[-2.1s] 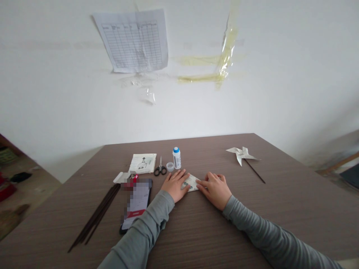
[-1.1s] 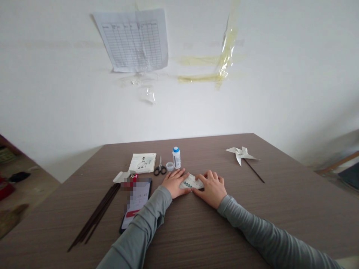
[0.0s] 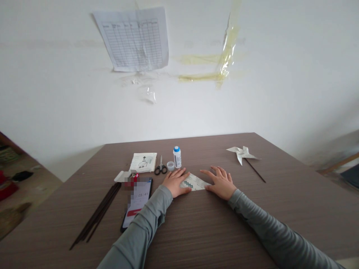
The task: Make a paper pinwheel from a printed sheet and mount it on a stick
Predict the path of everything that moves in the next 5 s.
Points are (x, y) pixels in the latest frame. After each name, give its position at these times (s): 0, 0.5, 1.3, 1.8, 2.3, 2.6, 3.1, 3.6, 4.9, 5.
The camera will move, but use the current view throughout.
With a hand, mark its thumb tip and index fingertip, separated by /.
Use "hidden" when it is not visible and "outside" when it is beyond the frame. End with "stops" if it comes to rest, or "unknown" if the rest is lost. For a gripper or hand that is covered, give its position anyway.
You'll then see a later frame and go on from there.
left hand: (191, 190)/(190, 173) (192, 190)/(191, 174) (192, 190)/(191, 174) (192, 190)/(189, 172) (182, 193)/(187, 179) (175, 193)/(181, 182) (178, 188)/(182, 184) (169, 192)/(178, 181) (189, 190)/(185, 185) (189, 191)/(185, 185)
right hand: (206, 187)/(200, 172) (216, 188)/(203, 170) (194, 189)/(194, 178) (194, 189)/(193, 178) (195, 189)/(192, 178) (194, 190)/(192, 178) (194, 189)/(192, 178) (195, 189)/(192, 177) (191, 190)/(191, 178) (191, 191)/(191, 178)

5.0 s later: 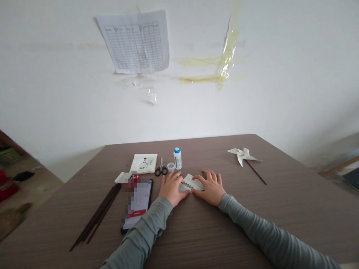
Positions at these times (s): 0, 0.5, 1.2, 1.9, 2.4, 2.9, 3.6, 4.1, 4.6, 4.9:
left hand: (189, 192)/(186, 186) (183, 194)/(186, 184) (172, 196)/(179, 188) (167, 197)/(177, 187) (183, 189)/(183, 190) (192, 191)/(186, 179) (180, 194)/(179, 179) (173, 194)/(178, 181) (171, 194)/(177, 190) (169, 195)/(177, 190)
right hand: (192, 192)/(192, 180) (195, 191)/(192, 180) (205, 191)/(198, 182) (215, 191)/(201, 183) (199, 190)/(199, 182) (195, 191)/(199, 183) (200, 190)/(197, 182) (206, 190)/(199, 182) (211, 189)/(202, 182) (213, 189)/(203, 182)

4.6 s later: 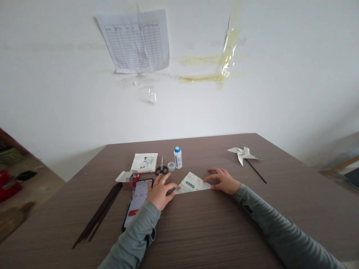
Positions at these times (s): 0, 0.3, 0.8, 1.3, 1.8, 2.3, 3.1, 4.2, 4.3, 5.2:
printed paper square with green pattern: (191, 183) (191, 184) (191, 184) (191, 183) (191, 184) (190, 183) (191, 181) (194, 189) (194, 191) (193, 188)
left hand: (171, 194)/(177, 189) (169, 194)/(177, 189) (166, 194)/(177, 188) (170, 191)/(179, 189) (176, 189)/(180, 182) (177, 190)/(180, 184) (175, 190)/(182, 180) (178, 193)/(181, 196) (178, 195)/(182, 194) (177, 188)/(184, 180)
right hand: (210, 188)/(202, 181) (212, 188)/(202, 181) (214, 189)/(202, 182) (204, 184)/(202, 183) (202, 185)/(198, 180) (201, 187)/(197, 180) (204, 185)/(203, 185) unknown

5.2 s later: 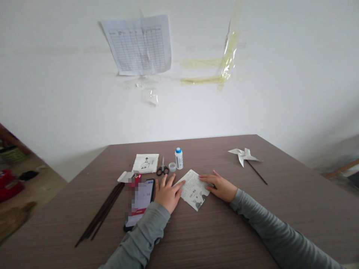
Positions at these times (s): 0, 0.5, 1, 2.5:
black-handled scissors: (163, 168) (163, 168) (163, 168) (170, 171)
left hand: (178, 188)/(185, 181) (176, 187)/(181, 179) (158, 177)/(163, 175) (169, 182)/(175, 184)

